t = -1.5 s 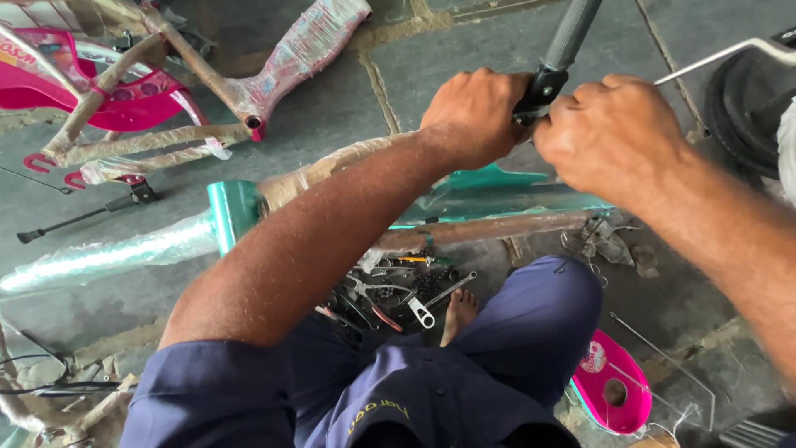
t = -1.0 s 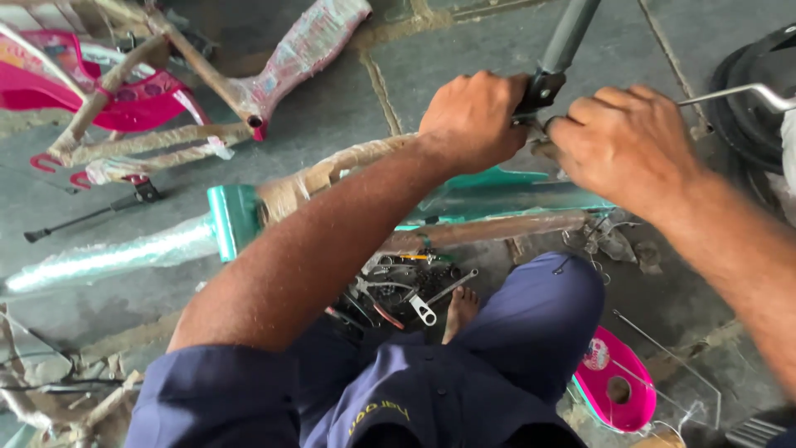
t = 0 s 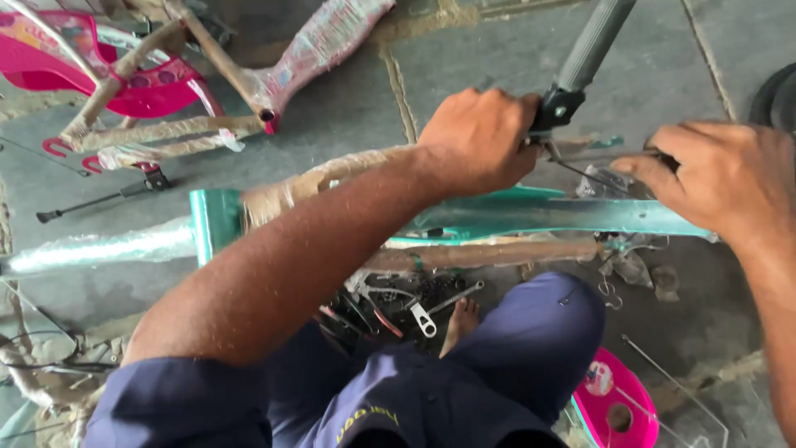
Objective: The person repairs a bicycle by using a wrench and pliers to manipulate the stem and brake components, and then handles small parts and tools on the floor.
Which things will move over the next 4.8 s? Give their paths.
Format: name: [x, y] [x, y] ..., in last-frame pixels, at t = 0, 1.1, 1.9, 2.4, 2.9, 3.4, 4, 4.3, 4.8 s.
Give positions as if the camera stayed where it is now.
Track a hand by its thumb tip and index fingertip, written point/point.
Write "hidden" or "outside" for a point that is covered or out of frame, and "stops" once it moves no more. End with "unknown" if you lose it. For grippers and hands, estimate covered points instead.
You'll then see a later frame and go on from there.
teal bicycle frame: [417, 214] [407, 217] [413, 218] [421, 221] [407, 220] [403, 220] [423, 231] stops
cranked socket wrench: [622, 154] [585, 160] [583, 162] [626, 150] [593, 157] [631, 179] [616, 85] [531, 45] [522, 5]
small open-end wrench: hidden hidden hidden hidden hidden hidden [545, 42] [578, 149] [601, 204]
left hand: [528, 150]/[524, 120] [524, 150]/[508, 122] [523, 143]/[508, 121] [530, 148]/[513, 122] [523, 146]/[504, 123] [512, 152]/[514, 107] [523, 71]/[539, 68] [553, 145]/[576, 141] [488, 40]/[489, 1]
right hand: [620, 164]/[668, 155] [574, 165]/[588, 168] [575, 162]/[588, 165] [624, 156]/[689, 158] [585, 161]/[611, 164] [640, 187]/[658, 187] [577, 187]/[569, 169] [507, 186]/[516, 149] [579, 214]/[560, 206]

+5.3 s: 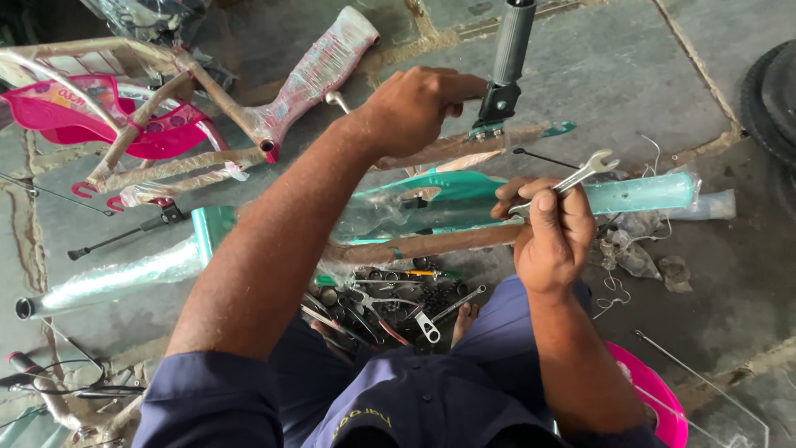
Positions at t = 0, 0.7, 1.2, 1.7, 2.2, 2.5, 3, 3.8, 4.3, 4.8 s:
cranked socket wrench: [348, 109] [370, 84] [359, 94] [356, 90] [353, 86] [347, 89] [348, 87] [351, 89] [350, 90] [348, 78]
small open-end wrench: [566, 184] [561, 180] [561, 184] [551, 194] [528, 190] [540, 189] [559, 152] [524, 140] [530, 144] [536, 152]
left hand: [436, 101]/[492, 90] [463, 99]/[499, 95] [478, 100]/[496, 98] [484, 110]/[497, 113] [486, 112]/[491, 119] [492, 125]/[496, 111] [536, 119]/[488, 122] [540, 126]/[501, 117] [541, 131]/[502, 123] [499, 131]/[488, 113]
right hand: [545, 195]/[529, 191] [539, 190]/[525, 190] [536, 195]/[522, 194] [526, 204]/[513, 202] [510, 200]/[500, 204] [519, 198]/[508, 193] [565, 162]/[558, 156] [565, 138]/[584, 141] [521, 154]/[579, 151] [537, 158]/[574, 155]

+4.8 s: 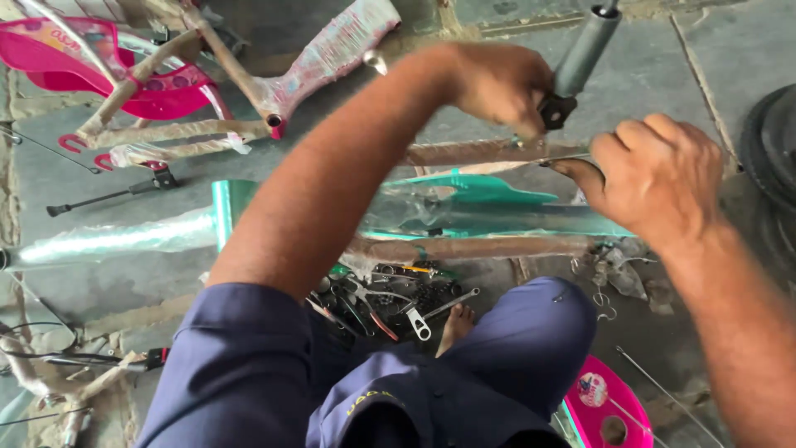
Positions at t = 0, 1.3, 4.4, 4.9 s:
teal bicycle frame: [398, 209] [320, 162] hidden [327, 64]
cranked socket wrench: [379, 66] [489, 307] hidden hidden
left hand: [532, 133]/[518, 115] [459, 327]/[471, 287] unknown
right hand: [566, 163]/[604, 163] [524, 89]/[514, 88] [383, 249]/[391, 206] [383, 193]/[402, 159]

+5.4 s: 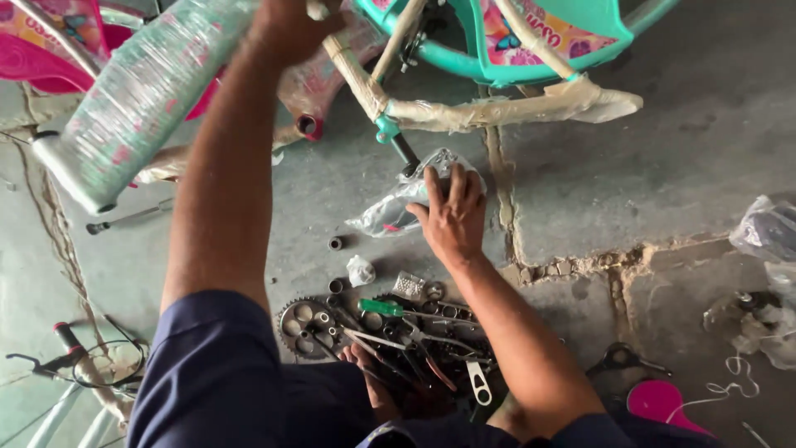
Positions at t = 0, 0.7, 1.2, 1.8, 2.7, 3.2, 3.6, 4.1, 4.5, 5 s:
teal bicycle frame: [373, 62] hidden hidden hidden [375, 199] stops
dark metal socket: [336, 286] [336, 286] [336, 286] [336, 286] [336, 286] [300, 271] [301, 351] [364, 402] [385, 391] [516, 293]
left hand: [356, 36]/[339, 11] [335, 355]/[305, 310] [341, 277]/[324, 244] [320, 265]/[290, 253] [308, 289]/[299, 283] [307, 263]/[299, 249] [288, 338]/[302, 316] [375, 411]/[383, 365] [390, 411]/[387, 365] [242, 305]/[222, 279]
right hand: [407, 210]/[429, 169] [441, 305]/[450, 275] [438, 316]/[444, 292] [414, 309]/[414, 285] [506, 393]/[508, 371] [526, 444]/[534, 425] [386, 422]/[383, 413] outside/[386, 412] [405, 390]/[404, 339] [505, 292]/[513, 280]

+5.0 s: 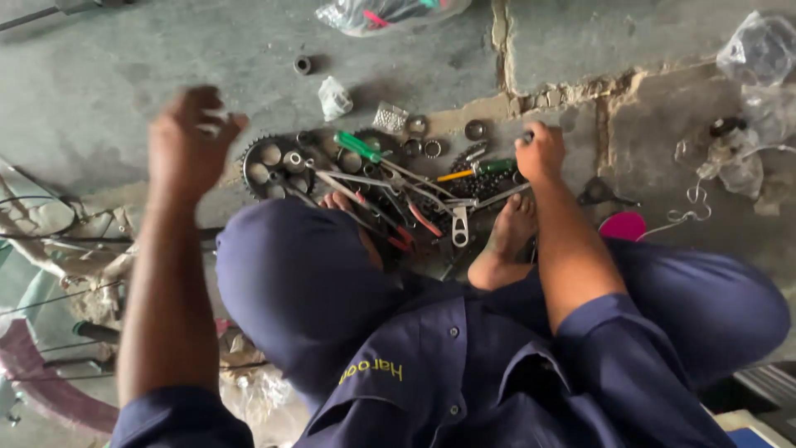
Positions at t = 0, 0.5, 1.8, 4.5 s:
dark metal socket: [527, 137] hidden hidden [498, 158]
dark metal socket: [302, 65] [320, 76] [499, 86] [487, 137]
left hand: [248, 118]/[219, 87] [329, 84]/[333, 71] [418, 162]/[427, 97] [366, 131]/[350, 100]
right hand: [515, 137]/[525, 124] [503, 156]/[516, 126] [487, 106]/[498, 85] [381, 196]/[385, 183]

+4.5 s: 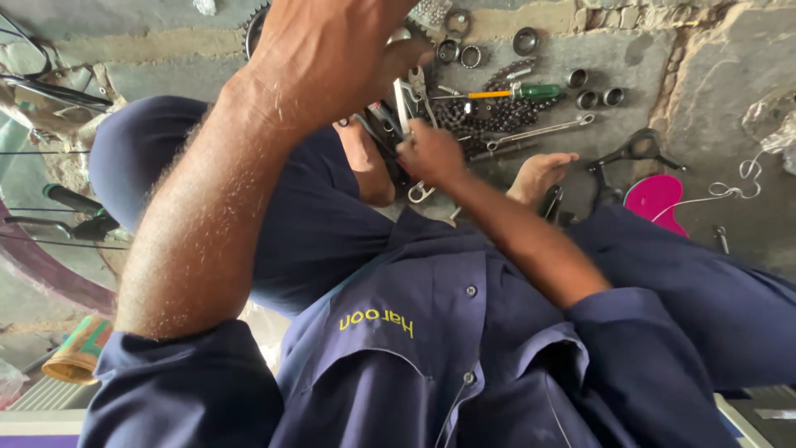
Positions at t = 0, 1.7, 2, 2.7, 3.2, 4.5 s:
dark metal socket: hidden hidden [446, 138] [454, 8] [506, 26] hidden
left hand: [416, 58]/[402, 12] [421, 54]/[418, 5] [423, 64]/[425, 4] [457, 41]/outside [479, 59]/outside outside
right hand: [406, 144]/[413, 130] [427, 164]/[431, 163] [436, 149]/[436, 139] [467, 78]/[505, 18] [502, 50]/outside [592, 62]/[610, 22]

